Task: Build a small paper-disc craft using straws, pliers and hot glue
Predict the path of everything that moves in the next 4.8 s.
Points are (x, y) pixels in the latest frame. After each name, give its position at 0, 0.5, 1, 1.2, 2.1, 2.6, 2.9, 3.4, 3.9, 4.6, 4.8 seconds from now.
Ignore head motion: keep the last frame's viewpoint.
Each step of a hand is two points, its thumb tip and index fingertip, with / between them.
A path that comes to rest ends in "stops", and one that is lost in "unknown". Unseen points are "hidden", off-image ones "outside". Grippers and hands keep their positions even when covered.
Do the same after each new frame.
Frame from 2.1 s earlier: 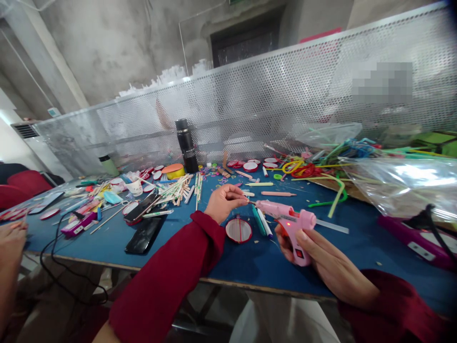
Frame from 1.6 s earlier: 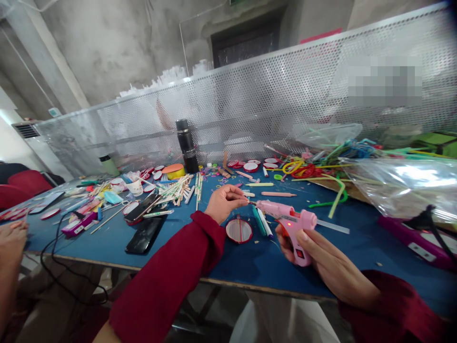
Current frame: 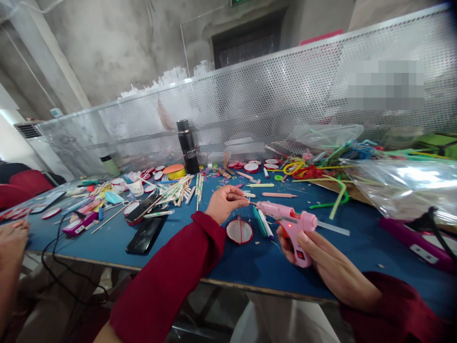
pink hot glue gun: (293, 223) (294, 223) (294, 223) (294, 223) (294, 223) (293, 223) (293, 223) (293, 223) (296, 225) (317, 225) (312, 225)
right hand: (295, 232)/(279, 235) (294, 232)/(279, 234) (295, 232)/(280, 235) (295, 231)/(280, 236) (295, 232)/(280, 236) (295, 231)/(280, 237) (293, 230)/(278, 235) (293, 231)/(278, 236) (297, 230)/(277, 231) (325, 232)/(321, 223) (321, 233)/(317, 227)

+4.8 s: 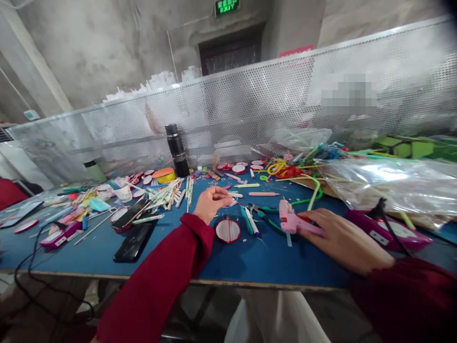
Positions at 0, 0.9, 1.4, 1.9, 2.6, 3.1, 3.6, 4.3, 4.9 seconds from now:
thin red strip: (236, 201) (230, 196) (222, 202) stops
left hand: (236, 200)/(227, 194) (229, 197)/(221, 192) (221, 202)/(214, 196) (221, 202)/(214, 195) (223, 204)/(216, 198) stops
right hand: (299, 226)/(297, 221) (249, 253)/(257, 240) (229, 239)/(236, 230) (234, 236)/(243, 224) (232, 239)/(240, 232) stops

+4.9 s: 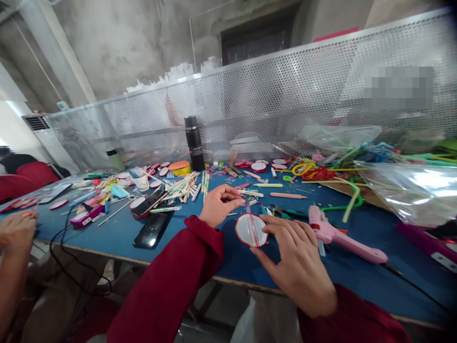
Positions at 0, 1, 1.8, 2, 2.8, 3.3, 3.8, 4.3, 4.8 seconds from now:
left hand: (246, 201)/(238, 195) (244, 201)/(239, 195) (245, 201)/(239, 196) (246, 201)/(239, 196) (246, 197)/(240, 195) (247, 199)/(240, 196) (248, 202)/(240, 196) (245, 195)/(240, 195) (244, 191)/(241, 195)

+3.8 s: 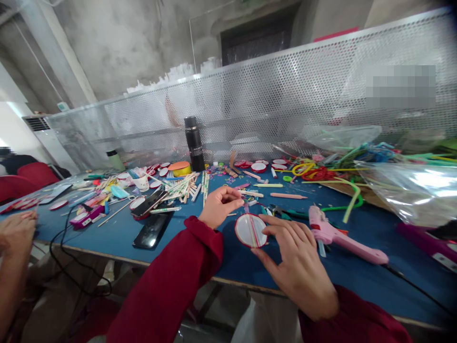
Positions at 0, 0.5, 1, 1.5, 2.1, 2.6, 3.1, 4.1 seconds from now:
left hand: (248, 202)/(240, 197) (245, 195)/(239, 196) (244, 191)/(241, 196) (246, 199)/(241, 196) (248, 202)/(241, 196) (250, 206)/(243, 194) (252, 209)/(244, 194) (253, 217)/(248, 199)

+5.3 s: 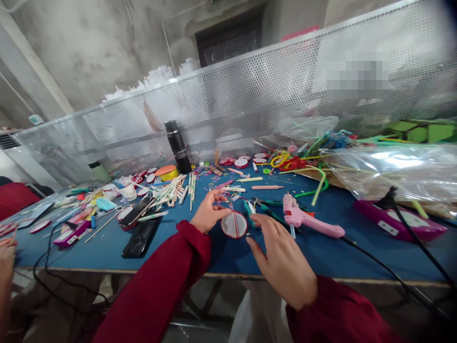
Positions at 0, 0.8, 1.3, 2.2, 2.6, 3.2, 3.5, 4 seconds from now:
red-rimmed white paper disc: (233, 225) (236, 226) (236, 226) (235, 227) (228, 222) (220, 232) (233, 235) (235, 231)
teal craft knife: (248, 211) (248, 211) (248, 211) (248, 211) (248, 211) (236, 215) (248, 221) (248, 221)
left hand: (233, 212)/(224, 193) (240, 221)/(236, 219) (241, 222)/(237, 220) (240, 220)/(236, 218) (230, 216)/(226, 212) (223, 226)/(219, 220) (239, 230)/(232, 222) (234, 225)/(230, 217)
right hand: (251, 234)/(250, 217) (250, 226)/(243, 213) (273, 230)/(266, 211) (301, 187)/(300, 191) (306, 181)/(304, 185) (251, 220)/(252, 222) (254, 220)/(254, 223) (279, 225)/(279, 225)

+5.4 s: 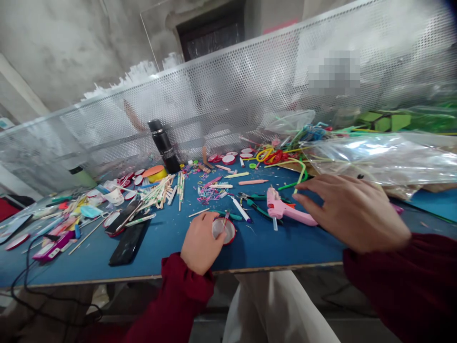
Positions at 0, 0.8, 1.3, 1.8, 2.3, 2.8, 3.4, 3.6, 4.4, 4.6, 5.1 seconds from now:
pink hot glue gun: (282, 209) (282, 209) (282, 209) (282, 209) (282, 209) (282, 209) (280, 206) (281, 202) (340, 259) (331, 257) (323, 254)
left hand: (223, 231)/(222, 217) (230, 236)/(223, 210) (225, 227)/(213, 208) (217, 226)/(211, 213) (255, 278)/(260, 267) (267, 298)/(275, 301) (239, 241)/(240, 247) (239, 241)/(240, 248) (253, 232)/(250, 237) stops
right hand: (296, 194)/(298, 189) (297, 198)/(297, 193) (291, 171)/(287, 175) (270, 177)/(277, 179) (265, 258)/(269, 270) (272, 287)/(281, 315) (294, 214)/(289, 206) (299, 208)/(288, 198) (339, 274)/(328, 289) (329, 272)/(318, 283) (320, 270)/(307, 272)

